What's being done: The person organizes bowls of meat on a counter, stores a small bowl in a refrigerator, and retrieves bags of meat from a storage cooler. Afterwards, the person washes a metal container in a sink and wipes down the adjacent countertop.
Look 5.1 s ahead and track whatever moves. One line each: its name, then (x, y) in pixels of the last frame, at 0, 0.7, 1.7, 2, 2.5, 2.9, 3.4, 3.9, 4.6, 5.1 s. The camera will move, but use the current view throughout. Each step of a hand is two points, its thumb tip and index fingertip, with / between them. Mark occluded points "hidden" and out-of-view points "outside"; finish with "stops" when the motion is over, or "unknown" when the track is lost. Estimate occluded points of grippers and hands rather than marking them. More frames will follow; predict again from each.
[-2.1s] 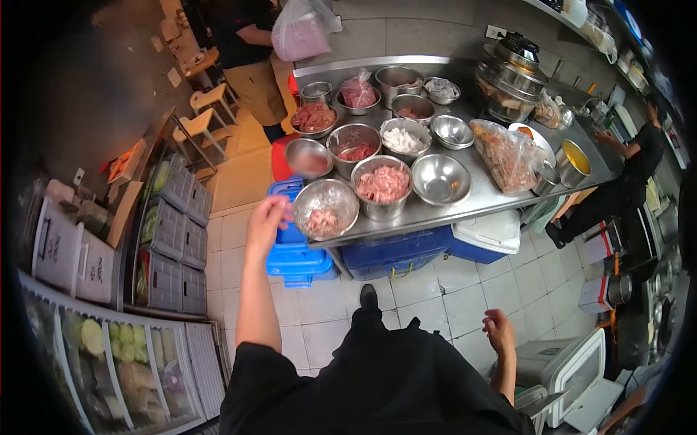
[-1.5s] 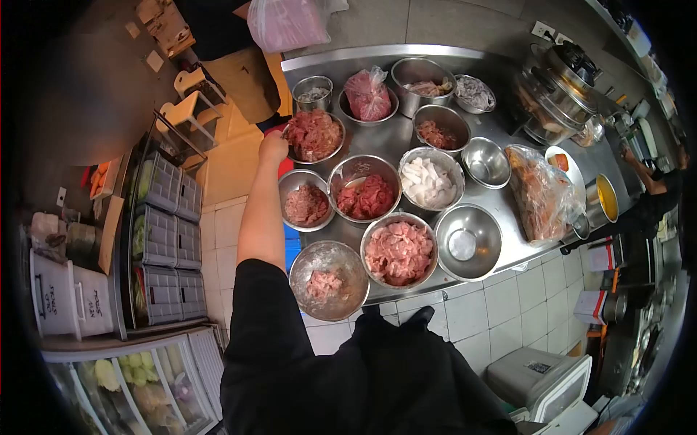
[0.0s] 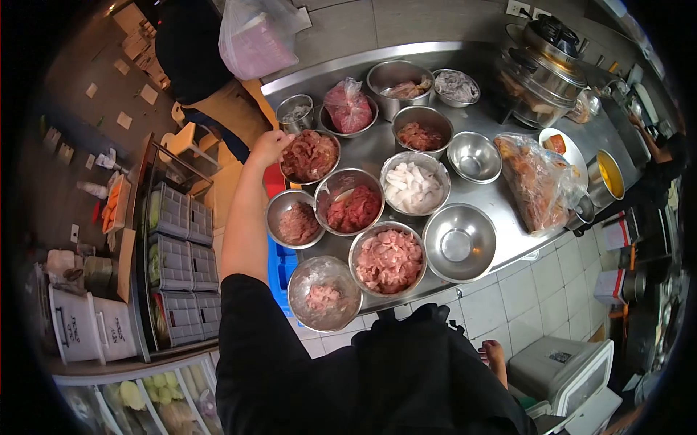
left hand: (296, 136)/(287, 148) (288, 134)/(288, 134) (304, 152)/(297, 140) (313, 169)/(309, 146) (294, 148)/(294, 140) (307, 156)/(309, 142) (418, 129)/(420, 124) (413, 142)/(415, 136) (426, 126)/(415, 124) (361, 99)/(343, 90)
right hand: (485, 343)/(483, 343) (483, 345)/(481, 345) (484, 348)/(482, 347) (482, 347)/(480, 346) (481, 349)/(480, 349) (482, 346)/(480, 346) (483, 348)/(481, 348) (477, 371)/(475, 371) (486, 356)/(485, 355) (484, 363)/(483, 362)

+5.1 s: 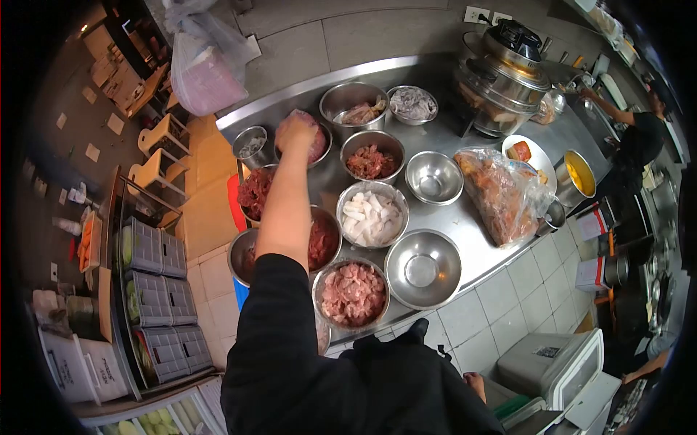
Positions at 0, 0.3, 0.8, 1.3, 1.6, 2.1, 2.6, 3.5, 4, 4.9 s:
left hand: (313, 130)/(295, 121) (315, 138)/(291, 125) (311, 138)/(293, 125) (299, 146)/(288, 127) (290, 142)/(280, 120) (356, 112)/(349, 97) (370, 116)/(367, 112) (358, 104)/(359, 102) (294, 99)/(287, 99) (317, 155)/(310, 159)
right hand: (466, 375)/(465, 373) (466, 373)/(465, 373) (463, 370)/(462, 369) (464, 370)/(463, 369) (467, 356)/(466, 355) (465, 370)/(464, 370) (461, 383)/(460, 382) (464, 376)/(462, 376) (495, 354)/(493, 353) (381, 108)/(387, 114)

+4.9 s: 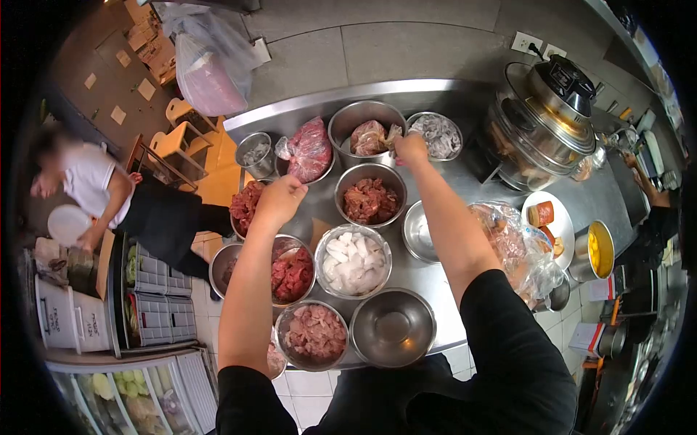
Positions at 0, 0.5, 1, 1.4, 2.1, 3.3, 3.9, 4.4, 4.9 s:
steel bowl with a plastic bag of red meat: (307, 153) (307, 153) (307, 153) (307, 153) (307, 153) (305, 154) (316, 155) (321, 156) (323, 150)
large steel pot with bagged meat: (367, 134) (367, 132) (367, 133) (368, 133) (368, 133) (402, 107) (538, 320) (487, 326) (480, 338)
left hand: (305, 188)/(300, 189) (320, 190)/(313, 196) (319, 191)/(312, 195) (321, 191)/(313, 195) (320, 188)/(315, 198) (304, 178)/(302, 178) (307, 174)/(307, 171) (301, 175)/(301, 182) (312, 174)/(316, 164)
right hand: (395, 138)/(401, 145) (398, 137)/(402, 144) (398, 138)/(402, 144) (398, 137)/(403, 144) (399, 137)/(403, 142) (441, 118)/(438, 122) (566, 352)/(561, 348) (520, 343)/(517, 348) (514, 354)/(516, 359)

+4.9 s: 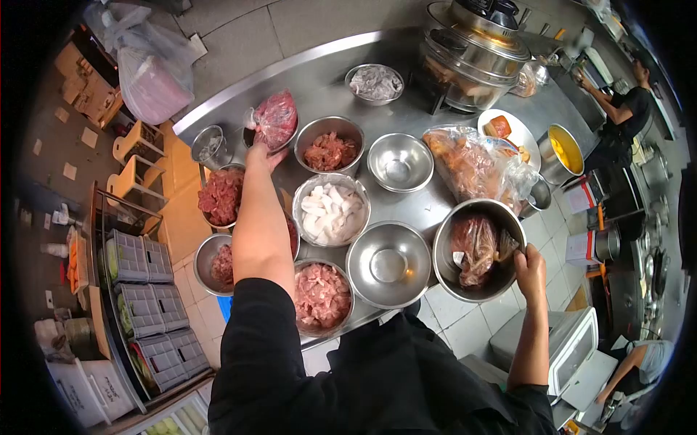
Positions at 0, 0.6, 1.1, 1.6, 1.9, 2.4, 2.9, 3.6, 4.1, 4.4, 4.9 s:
shallow steel bowl of sliced red meat: (222, 197) (222, 197) (222, 197) (225, 196) (257, 155) (309, 121) stops
small steel pot of marinated meat: (329, 147) (329, 147) (329, 147) (329, 147) (329, 147) (349, 145) (335, 87) (309, 94) stops
steel bowl with a plastic bag of red meat: (273, 122) (252, 116) (183, 168) (148, 265) (148, 283) (158, 262) (173, 220) (259, 173) (281, 174) stops
large steel pot with bagged meat: (479, 250) (474, 236) (454, 237) stops
small steel cup of shrimp: (210, 147) (210, 147) (210, 147) (210, 147) (210, 147) (210, 147) (210, 147) (210, 147) (210, 147) (210, 148) (176, 199)
left hand: (269, 147)/(269, 138) (236, 147)/(240, 137) (167, 206)/(174, 202) (148, 299)/(149, 296) (150, 318)/(150, 308) (158, 296)/(160, 288) (164, 252)/(167, 240) (239, 190)/(243, 183) (236, 176)/(237, 179) (218, 161)/(208, 160) (182, 219)/(170, 226)
right hand: (519, 253)/(523, 259) (510, 232)/(515, 241) (485, 183)/(487, 170) (248, 170)/(250, 165) (281, 132)/(284, 129) (342, 123)/(357, 124) (358, 73)/(360, 75) (321, 72)/(335, 81) (309, 84)/(309, 86) (295, 165)/(306, 163) (301, 267)/(298, 254)

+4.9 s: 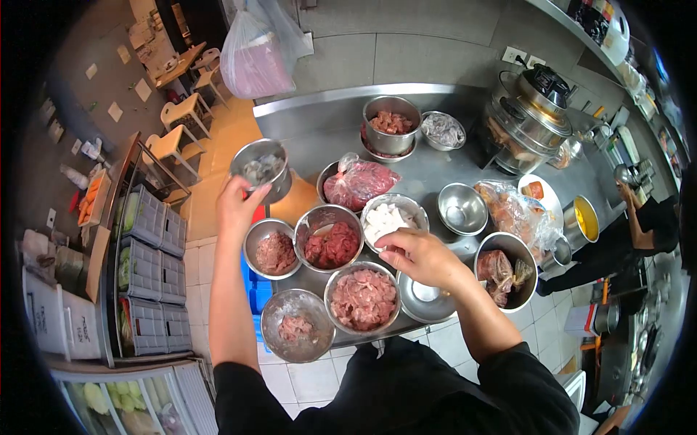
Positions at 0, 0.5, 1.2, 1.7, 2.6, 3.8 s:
small steel cup of shrimp: (261, 170) (267, 368) outside outside outside outside
left hand: (267, 188)/(249, 190) (293, 398)/(275, 402) outside outside outside outside
right hand: (386, 257)/(384, 246) (312, 380)/(288, 367) outside outside outside unknown

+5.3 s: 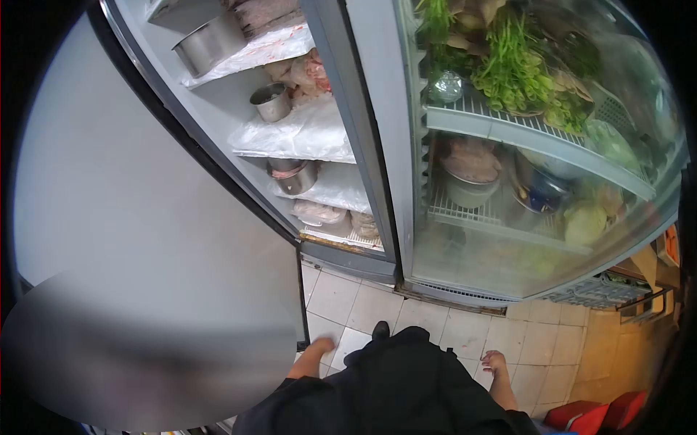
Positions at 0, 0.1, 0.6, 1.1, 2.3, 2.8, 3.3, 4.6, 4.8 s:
left hand: (334, 348)/(327, 348) (314, 379)/(312, 378) (343, 332)/(337, 332) (418, 328)/(413, 324) outside outside outside unknown
right hand: (486, 355)/(484, 353) (490, 351)/(488, 349) (406, 318)/(399, 308) outside outside outside unknown

